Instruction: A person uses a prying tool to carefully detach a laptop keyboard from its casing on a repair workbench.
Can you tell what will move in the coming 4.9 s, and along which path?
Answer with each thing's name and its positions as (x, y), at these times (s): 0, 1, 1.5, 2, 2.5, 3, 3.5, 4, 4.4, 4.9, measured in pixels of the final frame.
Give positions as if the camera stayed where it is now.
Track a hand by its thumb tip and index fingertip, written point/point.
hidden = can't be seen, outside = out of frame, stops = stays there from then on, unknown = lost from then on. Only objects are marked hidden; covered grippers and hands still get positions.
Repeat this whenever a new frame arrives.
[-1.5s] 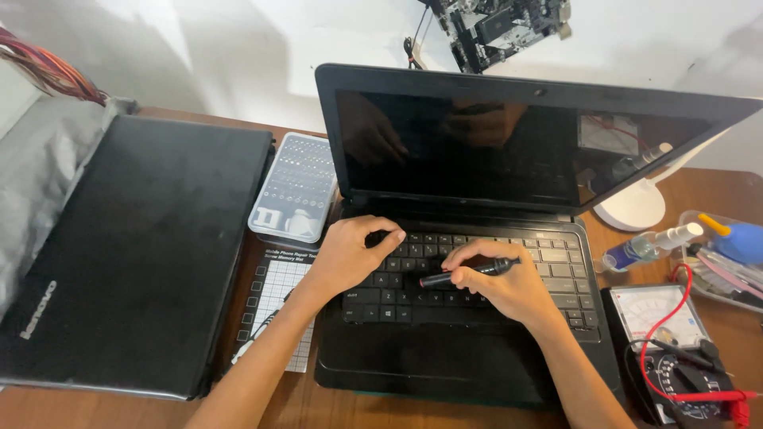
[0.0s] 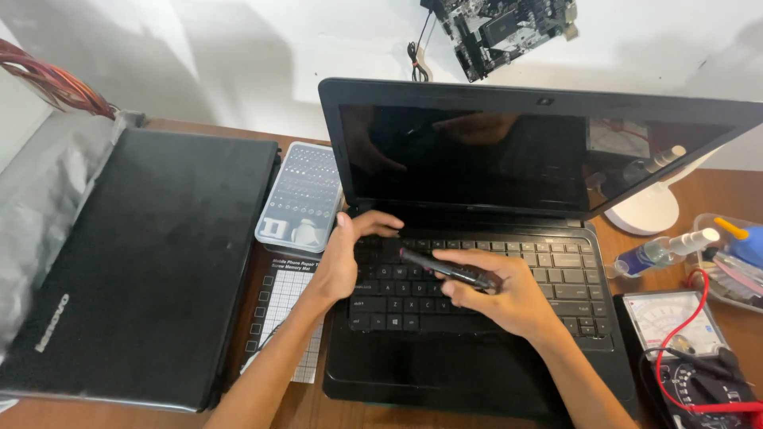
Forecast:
black pen-style cleaning brush: (447, 268) (420, 277) (439, 259) (461, 255) (462, 251) (443, 258) (437, 264) (428, 265) (413, 276) (414, 282)
left hand: (332, 208)/(402, 225) (332, 212)/(401, 221) (399, 208)/(409, 234) (379, 227)/(412, 229) (392, 219)/(410, 235) stops
right hand: (443, 291)/(435, 256) (426, 290)/(410, 263) (441, 272)/(432, 252) (464, 249)/(456, 251) (470, 246)/(458, 240) (449, 251)/(440, 252) (444, 259)/(435, 258) (429, 272)/(419, 258) (419, 294)/(405, 274) (419, 293)/(412, 276)

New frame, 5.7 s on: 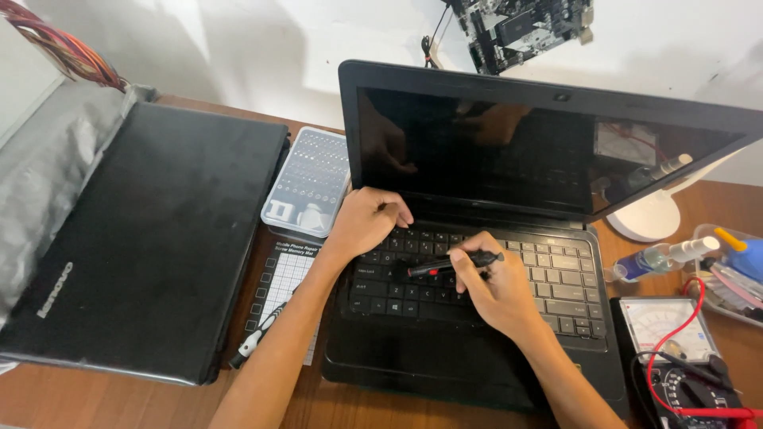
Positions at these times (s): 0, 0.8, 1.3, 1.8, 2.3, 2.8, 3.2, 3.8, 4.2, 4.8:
black pen-style cleaning brush: (451, 263) (473, 248) (465, 244) (499, 245) (493, 254) (502, 257) (512, 246) (504, 261) (494, 264) (476, 277)
left hand: (395, 206)/(416, 219) (399, 208)/(415, 222) (396, 208)/(415, 221) (411, 220)/(417, 225) (413, 214)/(413, 226) (415, 211)/(406, 232) (417, 214)/(409, 229) (420, 222)/(415, 230) (427, 216)/(413, 231) (429, 210)/(409, 230)
right hand: (456, 254)/(451, 259) (488, 235)/(486, 239) (471, 238)/(472, 238) (473, 237)/(502, 231) (474, 241)/(492, 243) (494, 231)/(487, 256) (529, 208)/(505, 244) (494, 225)/(492, 251) (485, 237)/(483, 257) (459, 268)/(470, 275)

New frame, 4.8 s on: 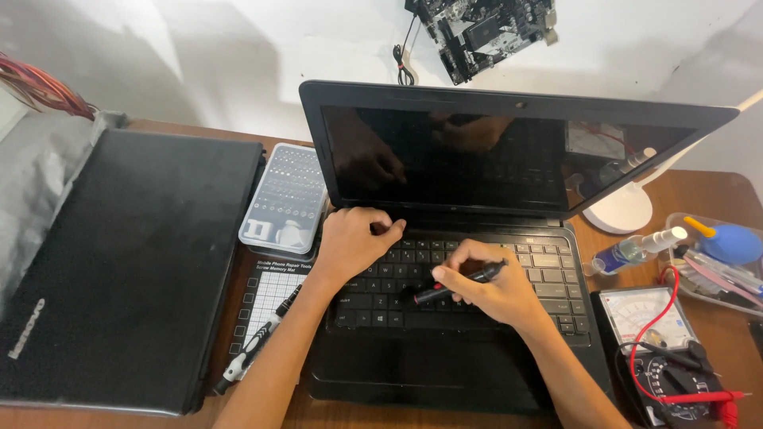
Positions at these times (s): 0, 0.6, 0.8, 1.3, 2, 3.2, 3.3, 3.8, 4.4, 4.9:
black pen-style cleaning brush: (457, 282) (468, 274) (468, 266) (466, 263) (442, 274) (435, 285) (434, 287) (419, 296) (416, 302) (440, 297)
left hand: (407, 218)/(390, 239) (394, 213)/(383, 245) (394, 215)/(382, 243) (390, 212)/(380, 244) (391, 215)/(383, 242) (390, 199)/(379, 236) (389, 198)/(378, 236) (383, 197)/(392, 229) stops
right hand: (440, 274)/(452, 280) (453, 248)/(460, 271) (461, 236)/(460, 263) (455, 241)/(453, 258) (429, 285)/(426, 270) (422, 293)/(417, 281) (418, 294)/(412, 282) (407, 310)/(402, 290) (405, 318)/(401, 302) (422, 302)/(427, 296)

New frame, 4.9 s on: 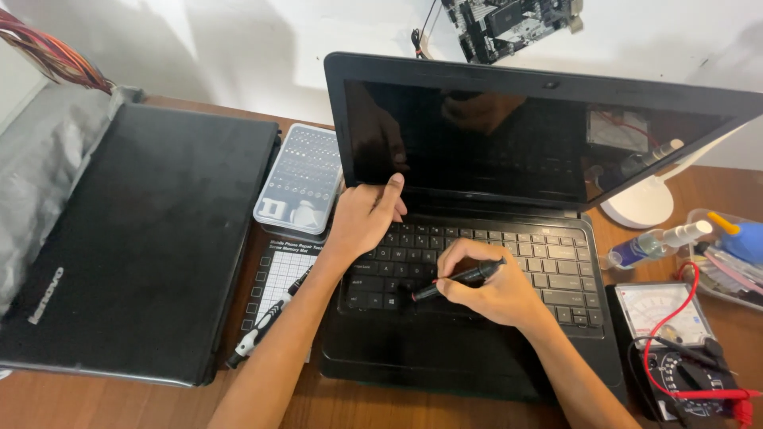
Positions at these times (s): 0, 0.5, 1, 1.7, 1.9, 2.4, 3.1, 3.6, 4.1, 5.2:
black pen-style cleaning brush: (454, 281) (456, 276) (448, 273) (446, 273) (453, 274) (445, 281) (472, 256) (470, 242) (458, 249) (461, 246)
left hand: (400, 178)/(408, 213) (400, 178)/(408, 212) (399, 177)/(407, 211) (399, 178)/(407, 212) (398, 176)/(409, 211) (399, 176)/(409, 210) (398, 176)/(410, 210) (400, 178)/(407, 212) (396, 174)/(408, 211) (383, 167)/(408, 209)
right hand: (436, 285)/(441, 280) (435, 279)/(444, 271) (431, 277)/(438, 264) (437, 280)/(433, 265) (440, 281)/(439, 270) (435, 288)/(432, 276) (456, 260)/(462, 246) (456, 244)/(465, 237) (443, 254)/(446, 241) (442, 246)/(445, 236)

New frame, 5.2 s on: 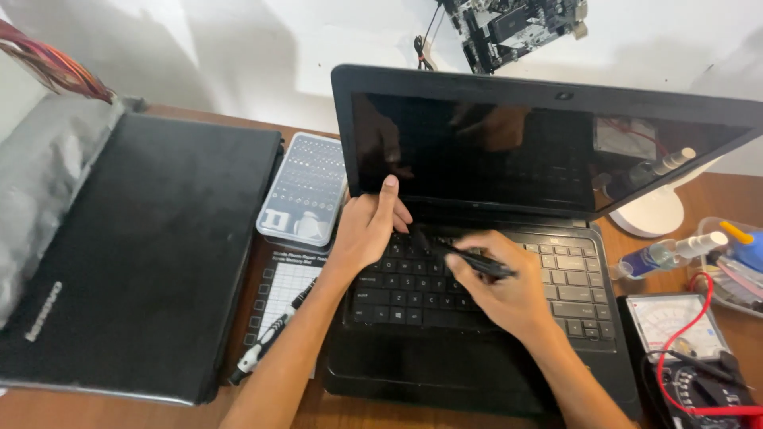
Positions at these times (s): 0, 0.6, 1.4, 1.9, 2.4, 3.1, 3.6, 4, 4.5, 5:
black pen-style cleaning brush: (469, 259) (483, 266) (467, 263) (468, 274) (456, 280) (446, 277) (431, 282) (426, 288) (420, 275) (431, 254)
left hand: (388, 178)/(413, 220) (395, 179)/(414, 221) (399, 181)/(414, 222) (397, 180)/(414, 220) (402, 184)/(414, 221) (404, 184)/(413, 222) (389, 175)/(412, 223) (389, 202)/(412, 221) (382, 212)/(415, 217) (385, 221)/(419, 217)
right hand: (449, 259)/(452, 248) (467, 258)/(470, 249) (457, 267)/(446, 256) (456, 268)/(449, 270) (444, 283)/(441, 281) (433, 289)/(425, 270) (418, 296)/(406, 261) (418, 304)/(403, 277) (424, 287)/(418, 265) (440, 260)/(448, 237)

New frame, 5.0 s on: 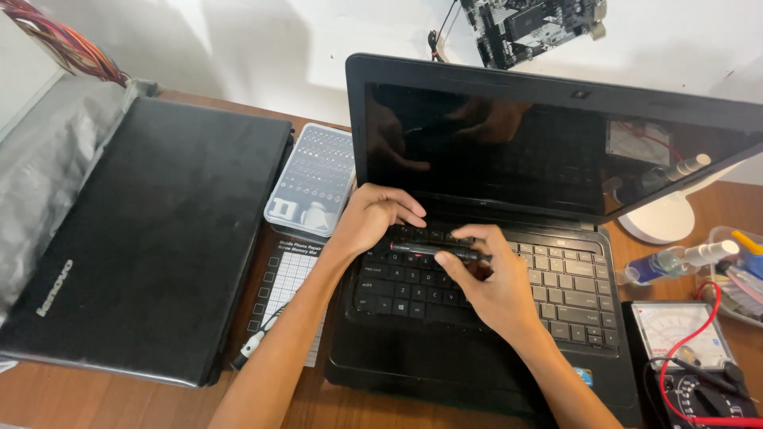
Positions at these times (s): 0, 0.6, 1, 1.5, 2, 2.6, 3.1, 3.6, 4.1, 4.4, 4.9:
black pen-style cleaning brush: (435, 249) (431, 261) (425, 283) (417, 277) (420, 281) (432, 282) (446, 272) (449, 262) (444, 259) (455, 263) (467, 251)
right hand: (444, 256)/(453, 233) (440, 269)/(433, 248) (443, 288)/(430, 272) (432, 286)/(419, 266) (437, 286)/(424, 273) (450, 277)/(436, 269) (463, 265)/(448, 257) (465, 265)/(454, 250) (456, 265)/(451, 248) (470, 263)/(462, 254) (479, 253)/(474, 242)

